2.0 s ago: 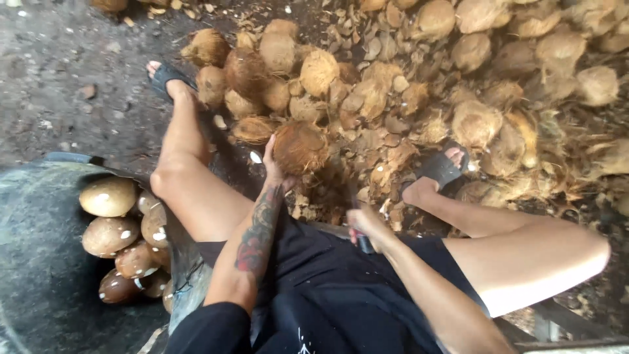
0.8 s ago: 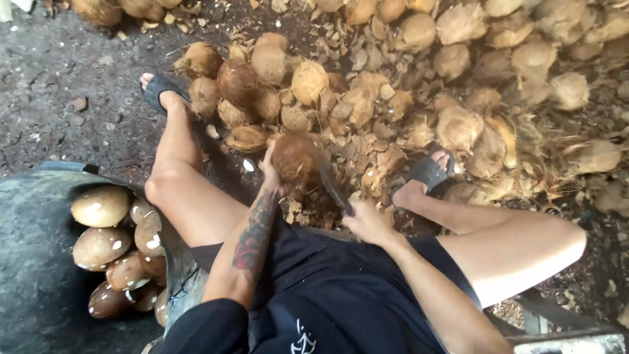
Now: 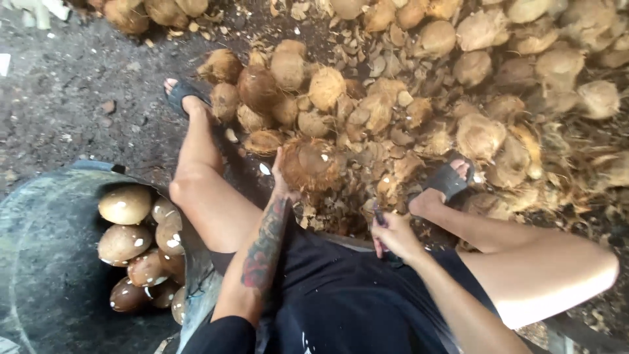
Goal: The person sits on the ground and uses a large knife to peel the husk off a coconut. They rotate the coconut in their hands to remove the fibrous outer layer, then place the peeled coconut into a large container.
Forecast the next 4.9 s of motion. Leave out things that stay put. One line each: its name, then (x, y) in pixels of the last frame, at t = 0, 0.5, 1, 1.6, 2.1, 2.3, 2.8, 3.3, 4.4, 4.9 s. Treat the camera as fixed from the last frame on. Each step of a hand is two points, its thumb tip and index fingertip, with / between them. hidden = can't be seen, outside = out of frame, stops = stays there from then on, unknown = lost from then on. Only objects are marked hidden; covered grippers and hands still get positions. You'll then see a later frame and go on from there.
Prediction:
brown coconut: (310, 164) (316, 165) (313, 169) (314, 169) (314, 170) (315, 169) (314, 173) (319, 175) (316, 171) (315, 171)
large curved knife: (378, 214) (355, 199) (430, 231) (439, 245) (456, 206) (366, 209) (350, 192) (466, 248) (384, 199) (358, 209)
left hand: (283, 146)/(302, 141) (294, 141)/(311, 144) (286, 148)/(305, 149) (289, 146)/(314, 153) (290, 149)/(307, 154) (297, 145)/(312, 150) (297, 153)/(309, 157) (305, 150)/(316, 159) (290, 144)/(309, 146) (293, 148)/(310, 146)
right hand: (369, 228)/(371, 226) (364, 233)/(367, 234) (367, 231)/(369, 228) (366, 229)/(371, 224) (383, 225)/(391, 232) (369, 235)/(372, 235) (370, 230)/(371, 229) (380, 235)/(381, 238) (371, 229)/(376, 229) (362, 239)/(365, 243)

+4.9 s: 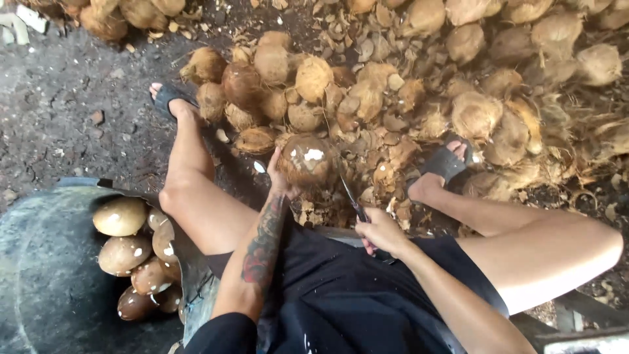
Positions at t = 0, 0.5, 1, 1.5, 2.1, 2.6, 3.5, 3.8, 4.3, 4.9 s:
brown coconut: (307, 162) (308, 165) (311, 163) (314, 170) (308, 163) (316, 153) (311, 162) (309, 159) (306, 156) (303, 155)
large curved knife: (352, 199) (345, 196) (349, 184) (480, 231) (491, 218) (374, 180) (352, 199) (376, 182) (363, 181) (362, 185)
left hand: (281, 141)/(300, 137) (283, 142)/(300, 142) (290, 142)/(303, 145) (298, 147)/(309, 148) (283, 146)/(297, 146) (294, 135)/(299, 144) (289, 140)/(307, 140) (288, 140)/(303, 141) (284, 134)/(304, 136) (282, 134)/(301, 136)
right hand: (358, 229)/(362, 232) (352, 227)/(352, 228) (355, 217)/(355, 220) (363, 215)/(367, 217) (370, 218)/(376, 226) (356, 243)/(360, 254) (356, 222)/(360, 228) (365, 214)/(368, 216) (365, 217)/(367, 219) (368, 219)/(369, 221)

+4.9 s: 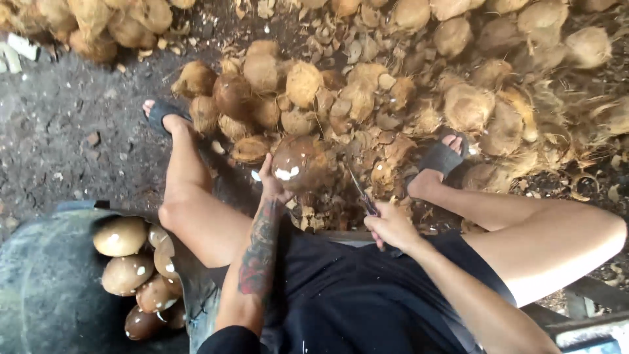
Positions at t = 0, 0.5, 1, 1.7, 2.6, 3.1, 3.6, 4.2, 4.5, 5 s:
brown coconut: (299, 164) (308, 167) (305, 165) (311, 172) (299, 170) (298, 166) (305, 170) (302, 169) (311, 174) (314, 162)
large curved knife: (360, 190) (364, 213) (338, 186) (353, 200) (414, 163) (379, 194) (346, 193) (351, 205) (425, 221) (342, 192)
left hand: (276, 145)/(296, 145) (280, 148)/(298, 149) (286, 151)/(300, 151) (291, 152)/(299, 150) (274, 148)/(297, 152) (275, 149)/(291, 150) (288, 148)/(297, 147) (274, 142)/(290, 145) (291, 152)/(305, 155) (294, 149)/(306, 145)
right hand: (369, 223)/(370, 225) (359, 228)/(364, 239) (352, 217)/(353, 221) (355, 226)/(363, 241) (375, 215)/(377, 223) (366, 209)/(375, 222) (363, 234)/(368, 239) (354, 245)/(358, 250) (369, 229)/(371, 231) (352, 232)/(355, 232)

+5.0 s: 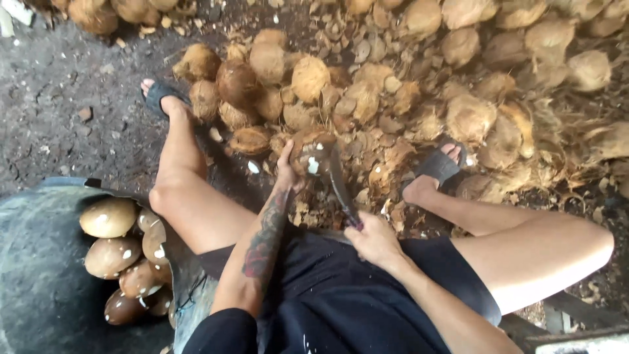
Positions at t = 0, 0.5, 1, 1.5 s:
brown coconut: (313, 154) (307, 153) (291, 150) (288, 144)
large curved knife: (340, 187) (514, 213) (372, 192) (348, 187)
left hand: (295, 139)/(306, 137) (292, 140)/(306, 136) (263, 128)/(298, 130) (255, 137)/(287, 131)
right hand: (348, 227)/(350, 228) (379, 270)/(380, 275) (362, 220)/(364, 227) (354, 242)/(359, 249)

